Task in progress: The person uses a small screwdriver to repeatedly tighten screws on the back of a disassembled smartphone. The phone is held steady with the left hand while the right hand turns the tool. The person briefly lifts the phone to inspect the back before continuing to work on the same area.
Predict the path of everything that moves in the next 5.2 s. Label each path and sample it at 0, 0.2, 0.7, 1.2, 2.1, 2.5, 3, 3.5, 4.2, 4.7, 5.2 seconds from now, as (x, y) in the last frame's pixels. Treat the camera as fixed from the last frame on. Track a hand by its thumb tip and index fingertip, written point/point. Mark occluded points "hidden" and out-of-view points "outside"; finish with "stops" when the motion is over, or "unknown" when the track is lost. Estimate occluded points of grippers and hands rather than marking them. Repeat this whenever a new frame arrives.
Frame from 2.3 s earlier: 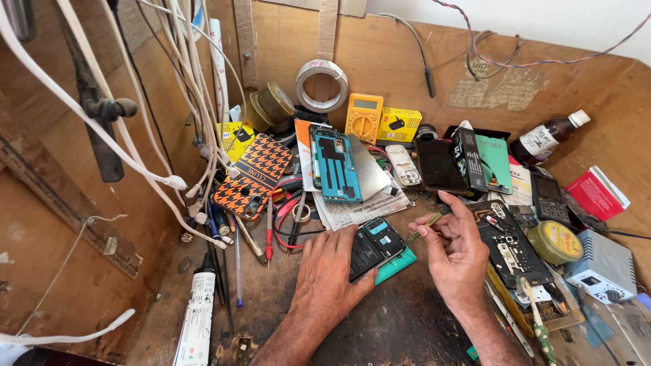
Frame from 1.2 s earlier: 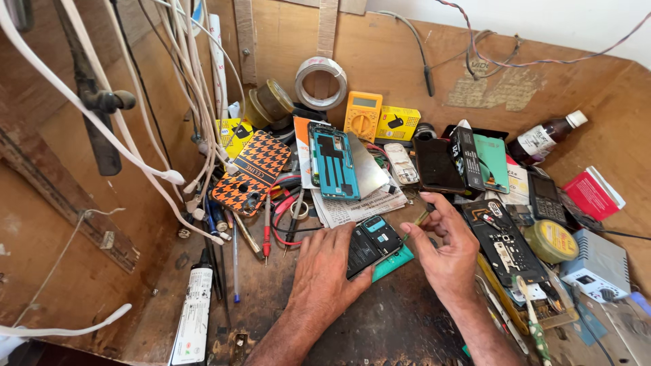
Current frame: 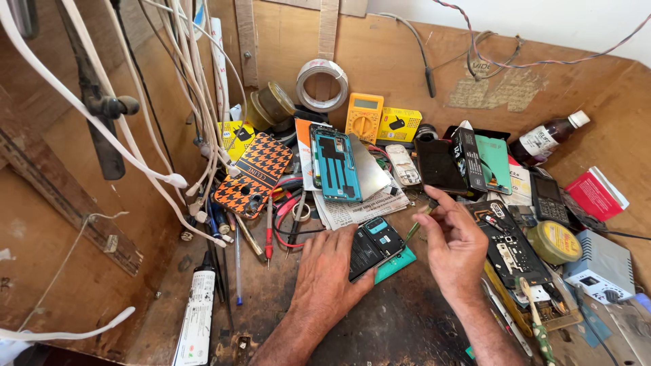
small yellow-green screwdriver: (419, 223) (416, 221) (422, 222) (426, 220) (411, 229) (406, 227) (402, 229) (405, 232) (408, 220) (409, 216) (413, 214)
left hand: (371, 273)/(352, 225) (371, 273)/(352, 226) (370, 272)/(352, 224) (371, 274)/(353, 224) (370, 274)/(351, 225) (370, 275)/(353, 225) (373, 278)/(353, 224) (376, 285)/(358, 224) (375, 270)/(358, 219) stops
right hand: (420, 216)/(428, 191) (412, 220)/(426, 188) (422, 222)/(436, 183) (428, 220)/(450, 186) (402, 235)/(419, 202) (396, 236)/(408, 198) (392, 241)/(406, 204) (401, 237)/(415, 198) (396, 224)/(412, 188) (401, 215)/(412, 185) (412, 218)/(418, 188)

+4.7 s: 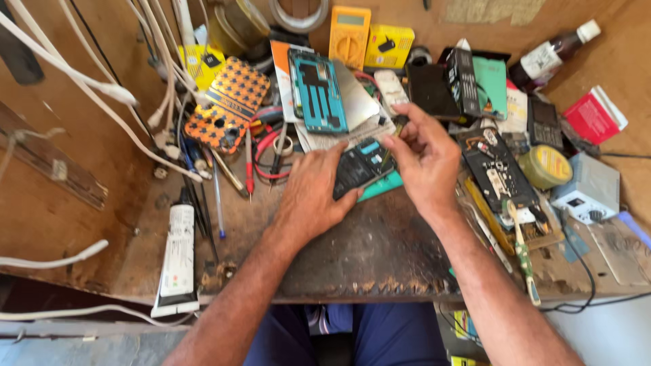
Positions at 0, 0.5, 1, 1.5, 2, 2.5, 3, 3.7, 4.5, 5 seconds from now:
small yellow-green screwdriver: (394, 139) (398, 137) (398, 141) (395, 138) (411, 128) (443, 131) (476, 145) (418, 113) (388, 108) (386, 108)
left hand: (358, 194)/(343, 142) (357, 193)/(343, 141) (356, 194)/(343, 142) (354, 194)/(341, 142) (356, 197)/(342, 141) (397, 173)/(383, 150) (402, 164)/(407, 163) (368, 185)/(349, 138) (359, 187)/(342, 138) (359, 188)/(341, 138)
right hand: (386, 139)/(397, 104) (397, 141)/(404, 108) (396, 132)/(402, 124) (386, 148)/(405, 105) (408, 132)/(434, 90) (441, 132)/(477, 96) (478, 144)/(518, 114) (412, 112)/(446, 74) (382, 112)/(406, 73) (379, 113)/(398, 78)

